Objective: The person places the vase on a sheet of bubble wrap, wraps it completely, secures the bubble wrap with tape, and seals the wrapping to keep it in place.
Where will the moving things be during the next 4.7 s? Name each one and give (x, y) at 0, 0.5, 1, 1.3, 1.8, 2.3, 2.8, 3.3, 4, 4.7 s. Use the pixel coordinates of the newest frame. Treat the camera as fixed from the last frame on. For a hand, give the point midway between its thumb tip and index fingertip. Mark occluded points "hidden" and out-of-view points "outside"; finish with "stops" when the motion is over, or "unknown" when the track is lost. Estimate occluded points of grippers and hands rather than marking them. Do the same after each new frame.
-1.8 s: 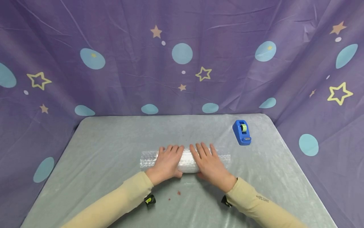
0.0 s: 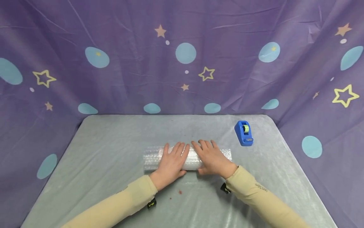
white vase in bubble wrap: (190, 158) (190, 158) (190, 158) (190, 159) (189, 164) (189, 163) (189, 161) (190, 160) (189, 160) (188, 166)
right hand: (191, 157) (192, 156) (192, 159) (192, 160) (192, 163) (193, 162) (192, 161) (191, 159) (192, 159) (191, 165)

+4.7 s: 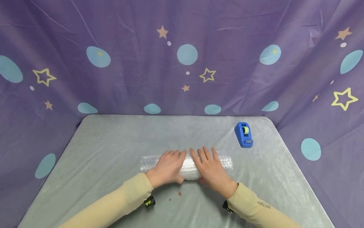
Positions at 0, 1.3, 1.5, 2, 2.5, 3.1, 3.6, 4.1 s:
right hand: (191, 166) (190, 161) (190, 160) (190, 160) (191, 166) (192, 164) (194, 160) (198, 154)

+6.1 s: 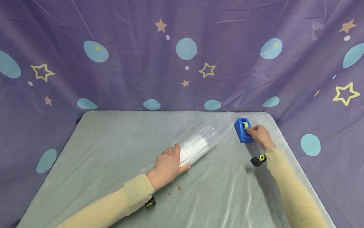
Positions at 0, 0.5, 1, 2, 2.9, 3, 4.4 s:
strip of clear tape: (246, 132) (248, 133) (249, 134) (250, 139) (252, 143) (253, 144) (249, 144)
right hand: (244, 131) (244, 132) (244, 133) (250, 143) (248, 143) (248, 142) (244, 140)

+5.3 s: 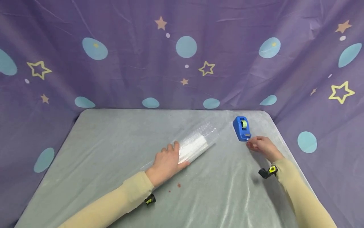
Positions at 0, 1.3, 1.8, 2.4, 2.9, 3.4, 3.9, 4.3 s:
strip of clear tape: (249, 142) (213, 131) (197, 134) (198, 144) (195, 143) stops
right hand: (244, 141) (208, 127) (191, 130) (193, 144) (191, 143) (193, 147) (190, 141) (189, 145)

